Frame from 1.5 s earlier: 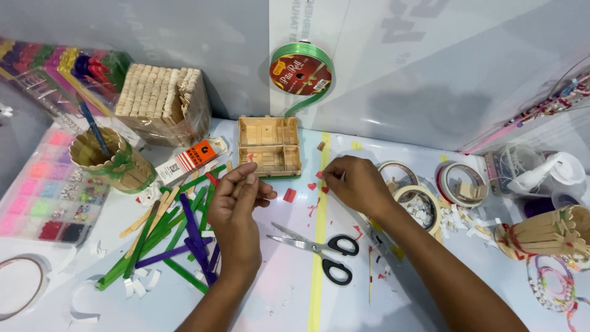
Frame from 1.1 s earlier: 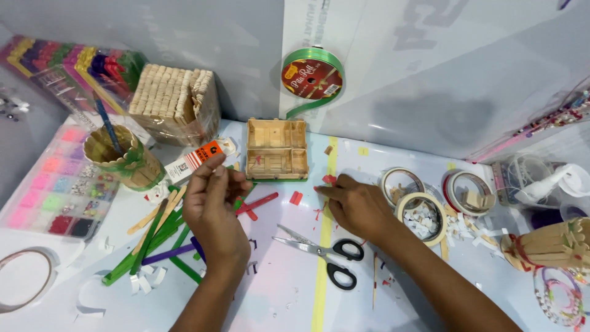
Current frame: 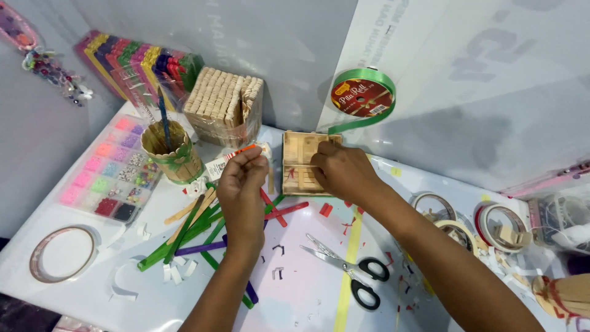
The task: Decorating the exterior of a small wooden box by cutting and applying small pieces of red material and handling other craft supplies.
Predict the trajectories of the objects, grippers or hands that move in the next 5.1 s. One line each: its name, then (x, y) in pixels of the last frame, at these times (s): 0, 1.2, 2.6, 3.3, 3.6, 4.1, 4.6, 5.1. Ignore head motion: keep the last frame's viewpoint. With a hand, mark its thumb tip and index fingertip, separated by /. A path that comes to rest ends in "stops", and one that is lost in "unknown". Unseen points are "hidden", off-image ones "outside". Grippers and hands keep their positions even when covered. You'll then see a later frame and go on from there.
wooden popsicle-stick box: (309, 163) (419, 222) (400, 252) (400, 252) (400, 252) (400, 252) (400, 252) (396, 246)
left hand: (263, 163)/(260, 151) (308, 193)/(309, 181) (289, 132)/(288, 130) (301, 121)/(291, 116) (301, 91)/(292, 84) (351, 93)/(347, 68) (354, 89)/(346, 67) (310, 92)/(289, 62)
right hand: (318, 169)/(315, 166) (417, 230)/(417, 232) (317, 177)/(321, 151) (317, 142)/(315, 140) (325, 91)/(325, 93) (405, 56)/(403, 70) (430, 153)/(439, 144) (397, 220)/(392, 209)

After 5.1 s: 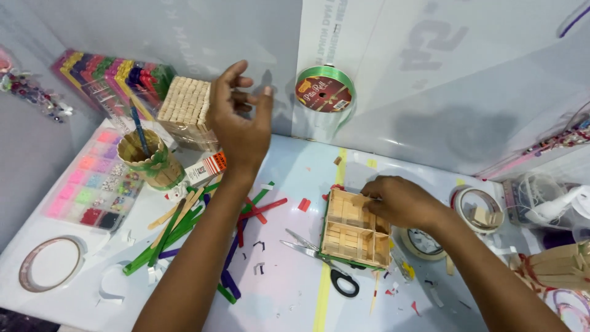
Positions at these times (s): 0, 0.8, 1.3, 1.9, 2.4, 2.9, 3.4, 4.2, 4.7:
wooden popsicle-stick box: (357, 229) (287, 163) stops
small red paper piece with pale back: (304, 205) (304, 205) (304, 205) (305, 200) (327, 223) (337, 230) (344, 227) (324, 221) (280, 176)
left hand: (268, 90)/(244, 64) (266, 165)/(261, 155) (257, 167)/(256, 156) (254, 164)/(251, 152) (274, 165)/(273, 155) (335, 224)/(334, 233) (338, 225)/(341, 227) (319, 221)/(321, 218) (275, 175)/(278, 172)
right hand: (369, 207)/(365, 198) (307, 137)/(306, 140) (304, 211)/(308, 204) (307, 206)/(312, 199) (333, 222)/(332, 231) (343, 230)/(350, 229) (352, 229)/(347, 233) (343, 256)/(345, 240) (340, 283)/(334, 257)

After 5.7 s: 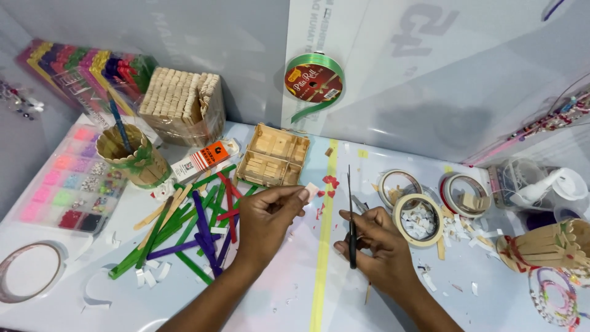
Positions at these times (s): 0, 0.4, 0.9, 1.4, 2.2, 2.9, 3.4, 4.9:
black-handled scissors: (351, 224) (348, 232) (337, 232) (335, 231) (333, 231) (331, 230) (336, 234) (336, 234)
small red paper piece with pale back: (311, 191) (318, 198) (329, 211) (328, 211) (325, 211) (323, 210) (330, 215) (329, 221)
left hand: (305, 195)/(306, 187) (313, 202)/(313, 194) (326, 214)/(329, 210) (327, 212)/(328, 212) (324, 211)/(326, 214) (323, 210)/(325, 213) (330, 217)/(332, 219) (328, 217)/(328, 215)
right hand: (337, 249)/(343, 210) (335, 252)/(333, 221) (335, 256)/(321, 234) (333, 256)/(318, 233) (328, 254)/(316, 228) (326, 256)/(317, 231) (328, 258)/(322, 243) (326, 264)/(325, 241)

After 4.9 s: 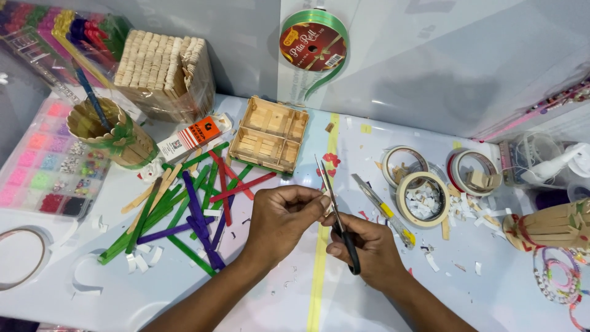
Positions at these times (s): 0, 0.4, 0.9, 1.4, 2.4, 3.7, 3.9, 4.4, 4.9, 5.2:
left hand: (329, 200)/(329, 197) (330, 201)/(330, 197) (326, 204)/(327, 204) (327, 208)/(331, 210) (326, 207)/(328, 208) (332, 206)/(333, 197) (330, 201)/(332, 200) (330, 205)/(331, 210) stops
right hand: (327, 248)/(325, 224) (325, 249)/(323, 221) (324, 253)/(319, 223) (327, 255)/(323, 228) (330, 259)/(326, 231) (327, 249)/(327, 213) (324, 249)/(326, 211) (325, 252)/(324, 223) stops

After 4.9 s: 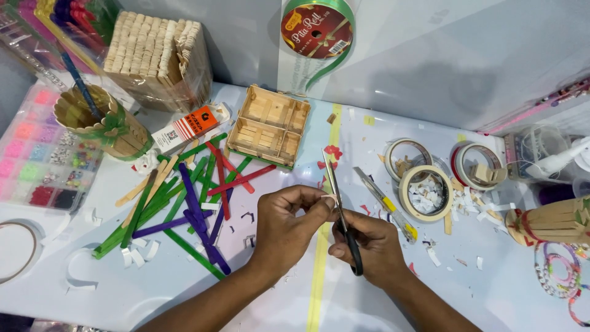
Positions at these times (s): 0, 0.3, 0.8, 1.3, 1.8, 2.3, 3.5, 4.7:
right hand: (329, 248)/(326, 214) (329, 249)/(327, 214) (328, 249)/(324, 213) (333, 253)/(326, 219) (337, 256)/(326, 222) (337, 256)/(324, 224) (333, 247)/(330, 217) (339, 256)/(325, 220)

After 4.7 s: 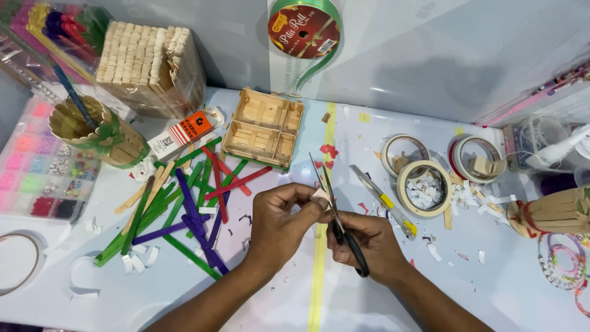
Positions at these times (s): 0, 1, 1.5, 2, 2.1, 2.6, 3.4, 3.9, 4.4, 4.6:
black-handled scissors: (336, 219) (338, 220) (339, 222) (339, 222) (338, 223) (338, 223) (336, 219) (354, 205) (367, 201) (369, 201)
small red paper piece with pale back: (321, 196) (322, 201) (322, 202) (321, 199) (320, 200) (319, 201) (317, 199) (324, 196) (322, 191) (311, 181)
left hand: (325, 200)/(327, 202) (322, 203)/(326, 203) (322, 205)/(326, 207) (323, 201)/(326, 202) (322, 204)/(326, 204) (322, 204)/(325, 204) (321, 203)/(322, 203) (326, 200)/(328, 200) (317, 192)/(325, 191) (305, 182)/(314, 179)
right hand: (334, 255)/(321, 220) (331, 254)/(324, 224) (337, 258)/(330, 218) (335, 257)/(326, 223) (334, 258)/(324, 224) (333, 259)/(324, 226) (330, 259)/(323, 224) (337, 235)/(337, 205) (367, 231)/(345, 208) (377, 231)/(346, 209)

